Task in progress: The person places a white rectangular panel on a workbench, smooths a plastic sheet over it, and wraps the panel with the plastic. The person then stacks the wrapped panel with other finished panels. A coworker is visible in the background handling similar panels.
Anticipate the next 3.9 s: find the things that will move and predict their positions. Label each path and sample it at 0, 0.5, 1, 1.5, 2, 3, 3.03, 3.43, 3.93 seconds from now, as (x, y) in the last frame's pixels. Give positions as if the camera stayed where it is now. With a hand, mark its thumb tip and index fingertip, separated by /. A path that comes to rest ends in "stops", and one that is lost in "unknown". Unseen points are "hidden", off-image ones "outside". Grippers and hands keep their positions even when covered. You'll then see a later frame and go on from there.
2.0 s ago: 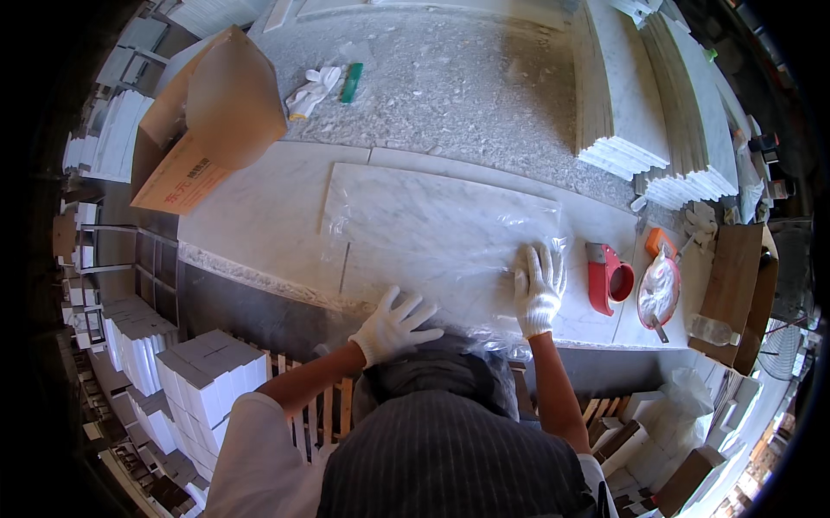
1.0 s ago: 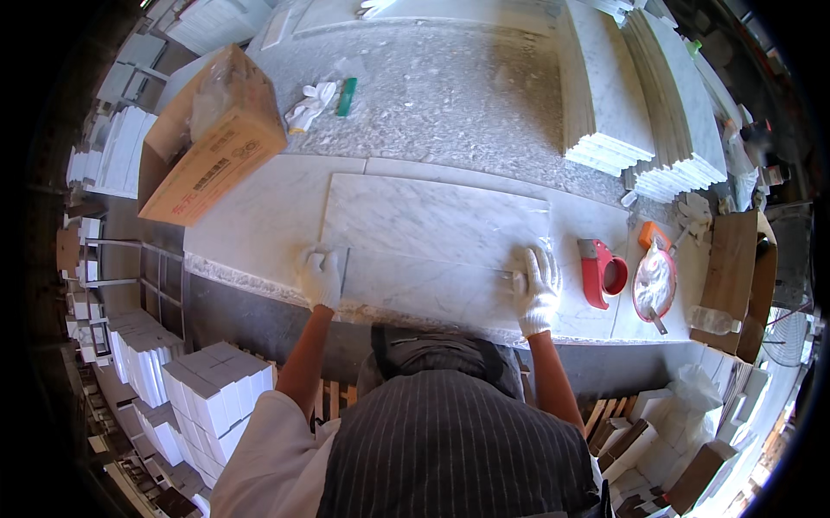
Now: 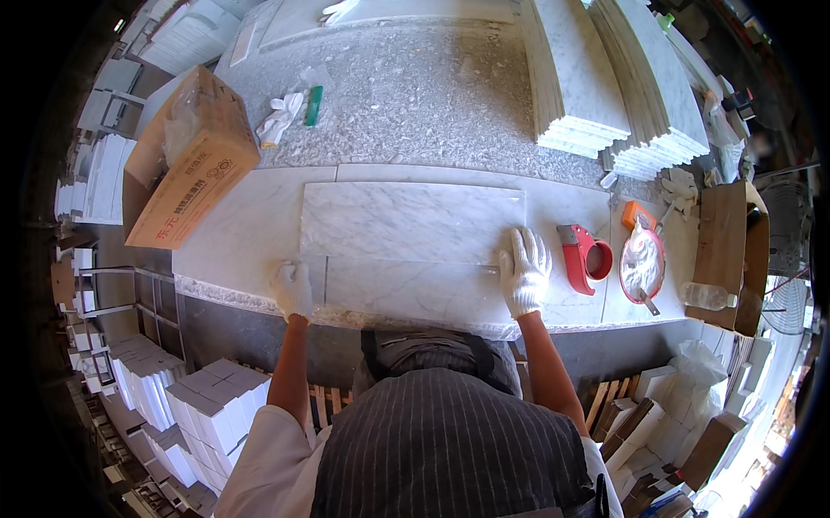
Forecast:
left hand: (301, 266)/(296, 269) (464, 256)/(466, 232) (481, 261)/(489, 235) (475, 250)/(474, 220) (310, 235)/(286, 225) (398, 320)/(408, 302) (402, 327)/(417, 311) (372, 338)/(394, 331) (383, 257)/(388, 232)
right hand: (505, 255)/(517, 233) (505, 255)/(518, 232) (488, 260)/(499, 231) (496, 243)/(505, 216) (497, 241)/(508, 215) (499, 243)/(508, 218) stops

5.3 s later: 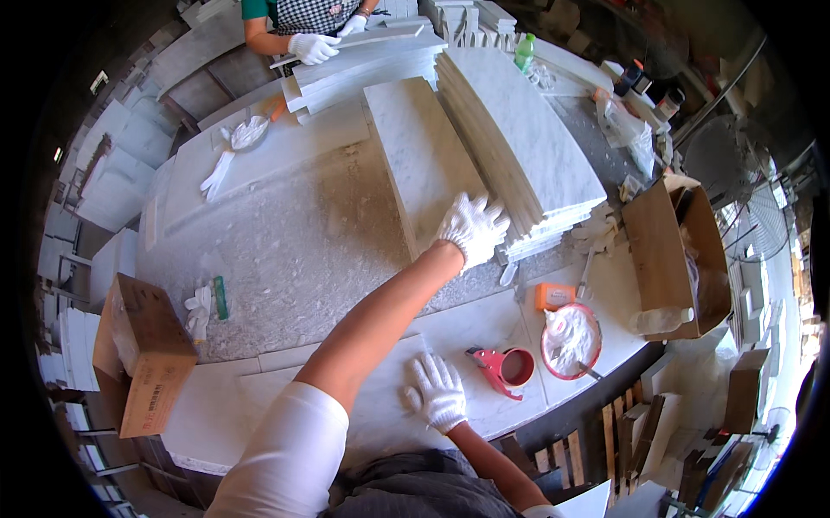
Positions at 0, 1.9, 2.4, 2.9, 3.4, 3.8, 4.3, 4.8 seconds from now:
white marble panel: (425, 155) (341, 393) (337, 399) (333, 392) (334, 389) stops
left hand: (493, 239)/(498, 219) (290, 433)/(276, 425) (305, 426)/(310, 419) (326, 424)/(322, 403) (276, 404)/(245, 390) stops
right hand: (410, 388)/(418, 360) (429, 371)/(433, 346) (452, 355)/(442, 336) (428, 371)/(432, 339) (424, 368)/(428, 336) (433, 374)/(449, 351) (428, 377)/(442, 356) (423, 385)/(432, 355)

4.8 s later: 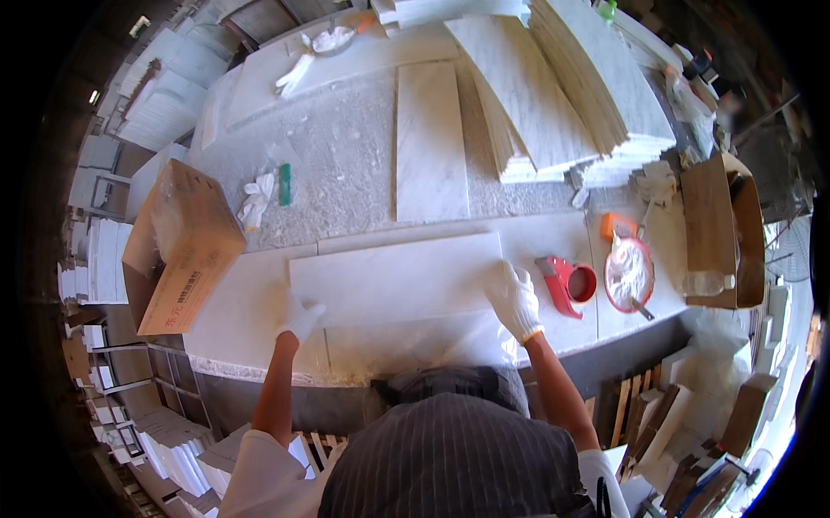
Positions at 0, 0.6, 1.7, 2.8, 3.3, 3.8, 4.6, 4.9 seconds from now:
clear plastic sheet: (412, 344) (412, 344) (412, 344) (412, 344) (412, 344) (412, 344) (404, 354) (395, 306)
white marble panel: (525, 88) (530, 86) (499, 145) (400, 282) stops
left hand: (324, 306)/(295, 289) (546, 170)/(542, 179) (348, 142)/(402, 126) (301, 317)/(291, 315) (310, 304)/(302, 296) (306, 299)/(303, 296) (302, 334)/(318, 337) (276, 282)/(290, 269)
right hand: (488, 291)/(502, 262) (571, 162)/(569, 168) (600, 242)/(596, 230) (490, 267)/(507, 262) (512, 267)/(523, 251) (497, 294)/(511, 286) (504, 338)/(494, 343) (528, 260)/(518, 257)

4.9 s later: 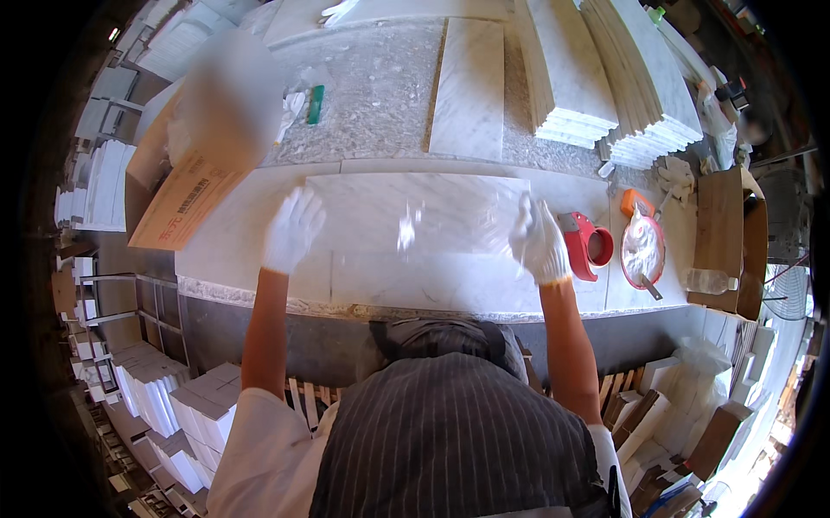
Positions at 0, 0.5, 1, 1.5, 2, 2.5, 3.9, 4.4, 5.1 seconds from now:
clear plastic sheet: (415, 231) (420, 191) (423, 181) (422, 184) (418, 202) (426, 214) (468, 198) (461, 201) (447, 218)
white marble panel: (418, 214) (418, 214) (423, 214) (419, 216) (414, 241) (420, 248) (438, 228) stops
white marble panel: (571, 54) (571, 54) (571, 54) (571, 54) (571, 54) (571, 54) (559, 49) (537, 57) (470, 80)
left hand: (287, 201)/(303, 191) (412, 237)/(414, 212) (338, 189)/(322, 166) (325, 178)/(312, 183) (324, 197)/(316, 209) (393, 187)/(387, 161) (598, 138)/(602, 124) (540, 54)/(510, 42) (424, 96)/(420, 95)
right hand: (549, 212)/(541, 206) (434, 242)/(430, 212) (518, 191)/(550, 177) (512, 178)/(516, 183) (519, 205)/(524, 215) (516, 213)/(528, 222) (523, 207)/(526, 221) stops

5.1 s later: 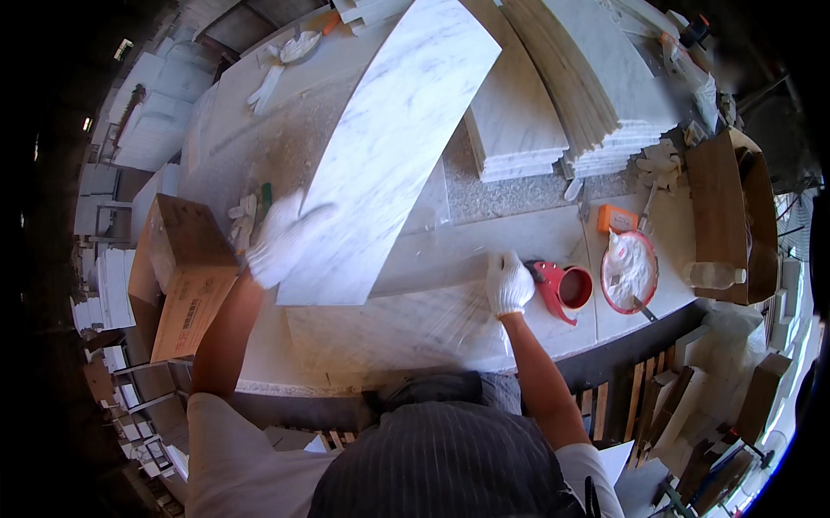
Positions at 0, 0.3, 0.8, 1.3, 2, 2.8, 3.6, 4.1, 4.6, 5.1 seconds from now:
clear plastic sheet: (409, 298) (421, 303) (397, 264) (396, 261) (397, 258) (401, 256) (397, 261) (396, 251) (373, 259) (435, 260)
white marble panel: (386, 155) (383, 292) (391, 348) (399, 343) (399, 331) (397, 325) (396, 325) (403, 327) stops
white marble panel: (515, 93) (515, 93) (515, 93) (515, 93) (515, 93) (515, 93) (515, 93) (515, 93) (515, 93) (499, 59)
left hand: (332, 209)/(334, 200) (305, 363)/(285, 354) (324, 378)/(329, 369) (360, 370)/(365, 352) (457, 357)/(478, 346) (417, 319)/(401, 284) (384, 361)/(400, 347) (384, 358)/(401, 347) (460, 272)/(464, 236) (557, 160)/(553, 145)
right hand: (495, 254)/(501, 265) (496, 239)/(503, 248) (498, 235)/(497, 246) (499, 236)/(501, 246) (496, 239)/(503, 249) (499, 237)/(501, 246) (500, 239)/(502, 248) (504, 246)/(507, 246) (489, 250)/(492, 250) (488, 259)/(492, 266)

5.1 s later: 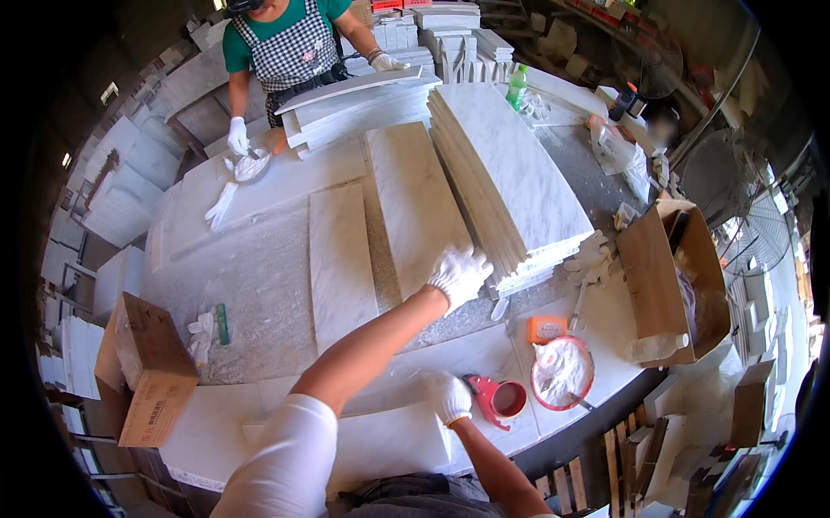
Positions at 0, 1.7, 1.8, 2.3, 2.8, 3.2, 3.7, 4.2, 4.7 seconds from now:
clear plastic sheet: (376, 382) (342, 380) (344, 382) (332, 386) (336, 380) (341, 376) (336, 372) (338, 372) (333, 378)
white marble panel: (418, 205) (323, 454) (324, 451) (336, 462) (333, 456) (335, 455) (336, 448) (341, 441) (343, 439)
left hand: (480, 285)/(476, 272) (306, 469)/(314, 467) (311, 471)/(318, 469) (348, 471)/(344, 476) (357, 468)/(353, 471) (361, 466)/(369, 473) (262, 457)/(251, 453) (262, 451)/(267, 451) (261, 449)/(264, 450)
right hand: (424, 379)/(430, 383) (427, 370)/(434, 369) (429, 369)/(435, 369) (429, 365)/(435, 369) (431, 364)/(440, 367) (434, 362)/(441, 364) (437, 361)/(440, 358) (436, 359)/(442, 365) (417, 359)/(418, 347)

